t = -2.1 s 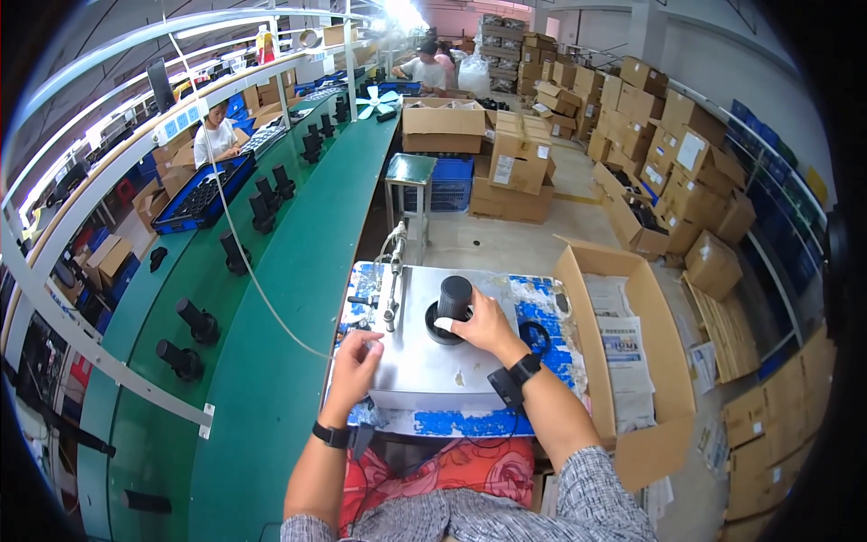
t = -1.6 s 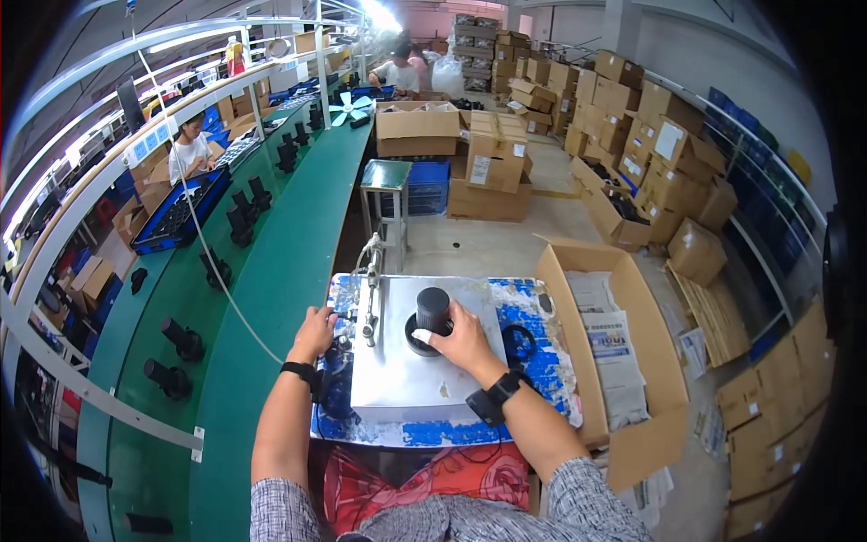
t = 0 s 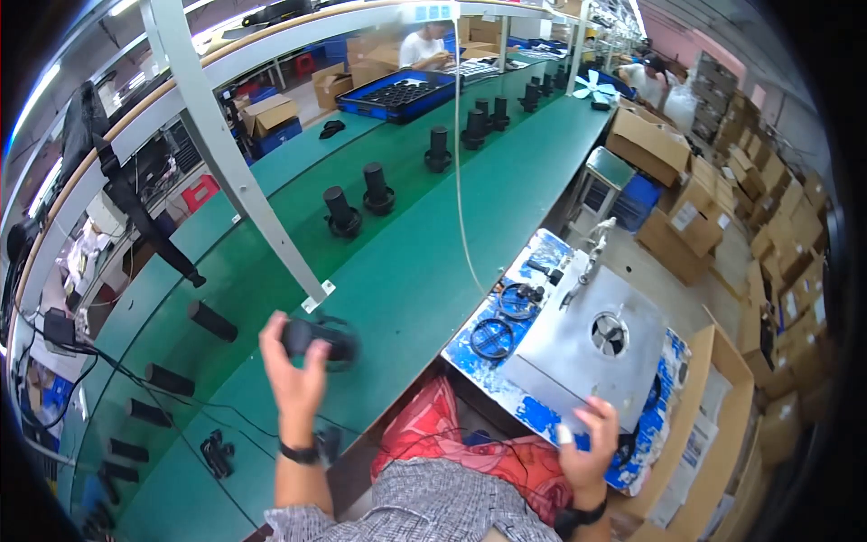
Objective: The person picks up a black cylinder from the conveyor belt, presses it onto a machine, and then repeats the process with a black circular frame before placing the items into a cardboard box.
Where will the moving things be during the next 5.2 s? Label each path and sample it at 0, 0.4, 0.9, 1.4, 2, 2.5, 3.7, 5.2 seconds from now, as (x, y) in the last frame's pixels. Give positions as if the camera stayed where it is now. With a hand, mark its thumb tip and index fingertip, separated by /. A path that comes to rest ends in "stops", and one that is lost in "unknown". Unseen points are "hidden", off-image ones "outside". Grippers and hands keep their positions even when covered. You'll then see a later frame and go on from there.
black cylinder: (303, 339) hidden hidden hidden (312, 235) stops
black circular frame: (333, 344) hidden hidden hidden (332, 250) stops
black circular frame: (653, 393) (653, 393) (653, 393) (669, 388) (626, 418) (584, 409) (604, 324) (599, 317)
left hand: (333, 350)/(297, 321) (253, 252)/(242, 237) (244, 267)/(230, 257) (437, 381)/(430, 359) (596, 423)/(600, 393) (562, 407)/(563, 380) (572, 316)/(571, 302) (582, 347)/(592, 337)
right hand: (566, 427)/(579, 413) (629, 464)/(637, 460) (647, 414)/(651, 414) (661, 394)/(670, 394) (619, 430)/(639, 407) (569, 417)/(596, 396) (593, 344)/(615, 310) (600, 320)/(608, 306)

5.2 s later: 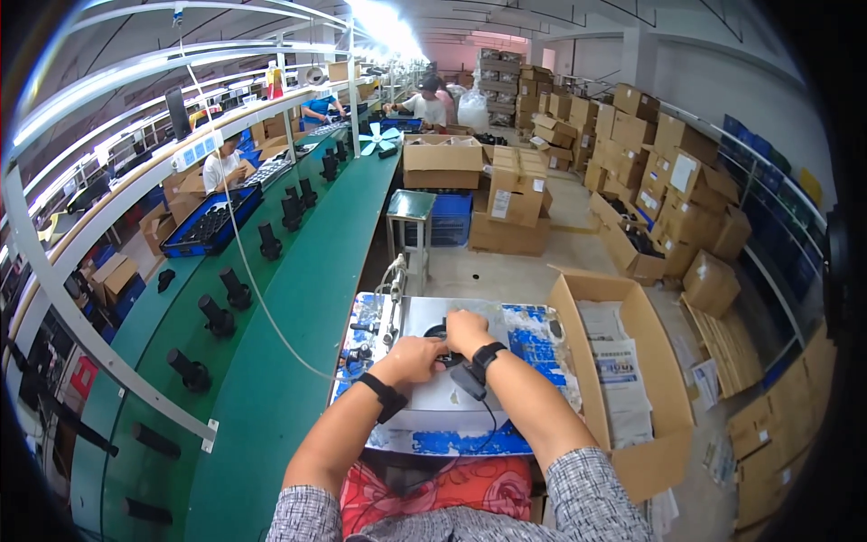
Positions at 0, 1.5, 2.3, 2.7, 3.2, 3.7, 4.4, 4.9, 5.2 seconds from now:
black cylinder: (156, 440) (157, 435) (452, 367) (458, 321) (446, 322) stops
left hand: (440, 368)/(444, 355) (153, 422)/(140, 404) (422, 407)/(408, 374) (406, 390)/(402, 375) (409, 392)/(406, 380) (412, 392)/(410, 380) (361, 349)/(361, 342) (360, 333)/(356, 320) (364, 331)/(359, 320)
right hand: (448, 337)/(450, 323) (476, 396)/(478, 390) (429, 386)/(440, 358) (449, 335)/(462, 314) (445, 343)/(452, 317) (443, 342)/(452, 311) (438, 343)/(452, 316) (438, 345)/(450, 315) (441, 342)/(458, 322)

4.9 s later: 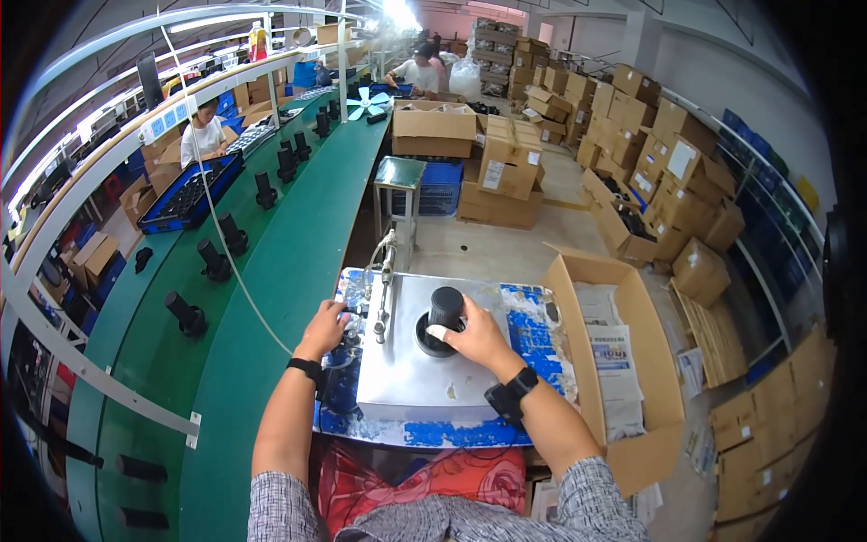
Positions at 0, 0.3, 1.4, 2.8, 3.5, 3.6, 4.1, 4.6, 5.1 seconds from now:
black circular frame: (435, 336) (435, 336) (361, 410) (202, 339) stops
black cylinder: (444, 313) (447, 313) (366, 462) (188, 327) stops
black circular frame: hidden hidden hidden (514, 392) (480, 417) (454, 431) (433, 438) (434, 428) (439, 338)
left hand: (346, 314)/(342, 299) (351, 311)/(346, 299) (405, 493)/(400, 497) (315, 423)/(311, 406) (466, 427)/(460, 401) (442, 425)/(440, 404) (409, 433)/(412, 416) (427, 433)/(413, 407) (434, 340)/(419, 326)
right hand: (433, 333)/(446, 299) (437, 329)/(455, 306) (386, 464)/(381, 462) (529, 381)/(534, 378) (492, 421)/(494, 399) (470, 431)/(470, 405) (442, 433)/(441, 411) (442, 435)/(453, 404) (447, 344)/(459, 324)

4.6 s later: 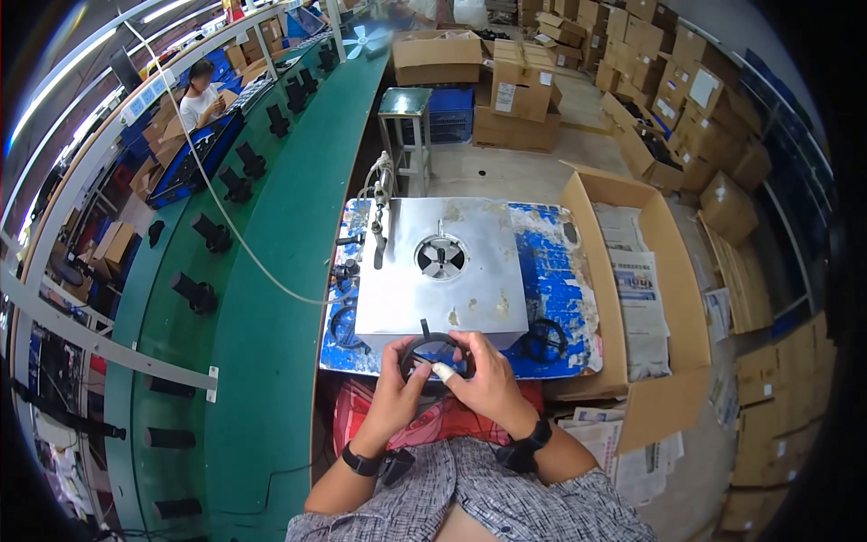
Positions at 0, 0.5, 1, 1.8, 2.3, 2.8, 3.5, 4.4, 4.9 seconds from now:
black circular frame: (435, 362) (440, 265) (441, 257) (436, 255) (437, 255) (438, 251) (448, 254) (429, 259) (429, 259)
black cylinder: (172, 386) (172, 386) (172, 386) (172, 386) (172, 386) (172, 386) (172, 386) (195, 320) (427, 259)
left hand: (429, 368)/(414, 340) (437, 266)/(420, 252) (433, 258)/(422, 245) (343, 250)/(346, 237) (437, 283)/(442, 268) (446, 282)/(444, 267) (411, 296)/(412, 274) (189, 315)/(185, 301) (381, 304)/(384, 263)
right hand: (444, 369)/(454, 335) (451, 270)/(463, 247) (454, 265)/(462, 232) (437, 285)/(454, 235) (453, 257)/(457, 230) (455, 245)/(457, 232) (468, 245)/(477, 226) (470, 326)/(472, 316) (410, 302)/(415, 258)

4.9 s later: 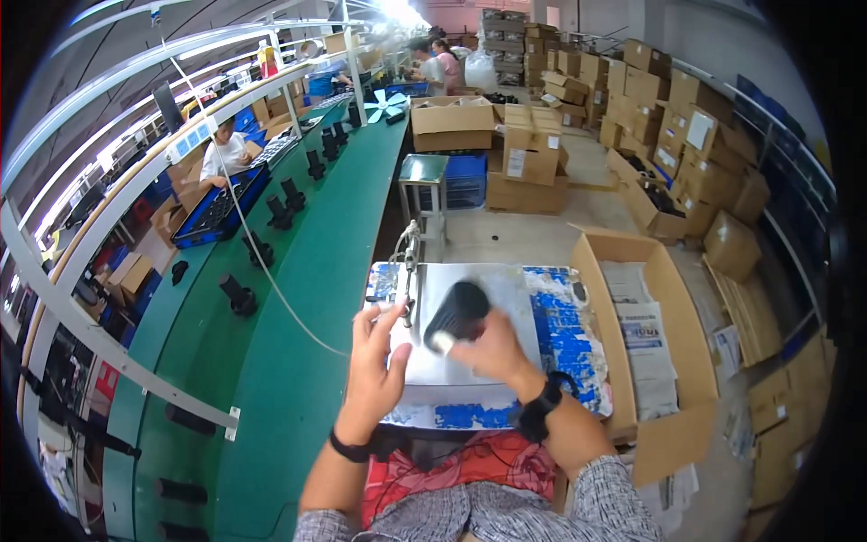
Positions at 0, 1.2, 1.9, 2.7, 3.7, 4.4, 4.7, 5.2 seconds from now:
black circular frame: (457, 316) (457, 316) (457, 316) (376, 355) (222, 356) (242, 320) stops
black cylinder: (457, 316) (461, 294) (465, 295) (353, 397) (206, 341) (230, 307) stops
black circular frame: (561, 388) (561, 388) (561, 388) (561, 388) (561, 388) (582, 375) (550, 392) (463, 401)
left hand: (415, 354)/(420, 319) (423, 372)/(425, 358) (384, 299)/(380, 298) (400, 437)/(375, 418) (207, 332)/(194, 321) (453, 451)/(460, 440) (520, 407)/(516, 378) (463, 405)/(448, 386)
right hand: (438, 355)/(442, 316) (459, 315)/(470, 283) (461, 316)/(476, 289) (402, 405)/(384, 397) (589, 418)/(594, 411) (589, 387)/(602, 370) (547, 407)/(567, 378) (477, 405)/(485, 372)

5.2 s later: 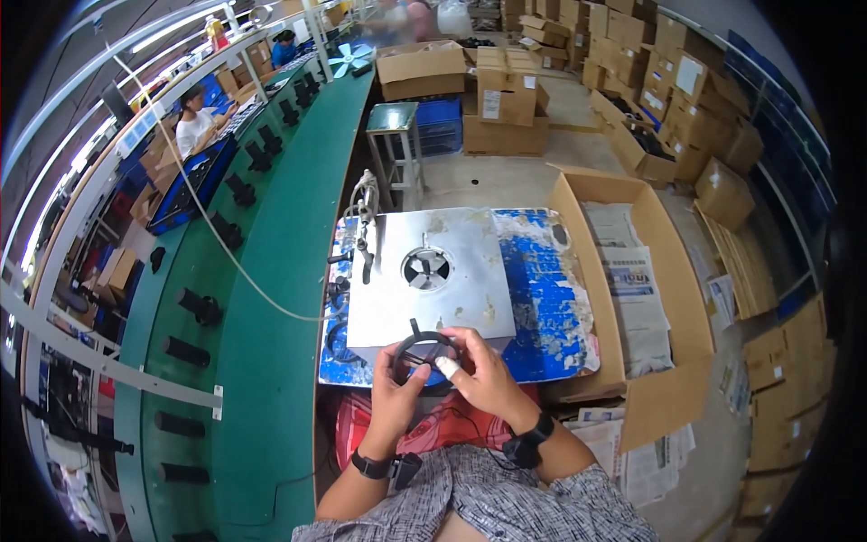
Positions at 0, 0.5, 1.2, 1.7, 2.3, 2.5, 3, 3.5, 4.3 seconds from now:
black circular frame: (427, 362) (423, 317) (426, 266) (423, 265) (430, 265) (422, 264) (421, 262) (423, 264) (426, 267)
left hand: (428, 366)/(412, 345) (419, 320)/(402, 303) (416, 269)/(406, 254) (332, 276)/(326, 265) (348, 271)/(338, 263) (424, 292)/(419, 279) (427, 292)/(429, 278) (429, 293)/(432, 281) (198, 310)/(190, 288)
right hand: (442, 365)/(448, 328) (435, 320)/(446, 290) (438, 274)/(443, 238) (423, 290)/(439, 243) (430, 288)/(444, 244) (437, 270)/(441, 239) (438, 260)/(438, 243) (442, 260)/(442, 247) (456, 324)/(463, 319)

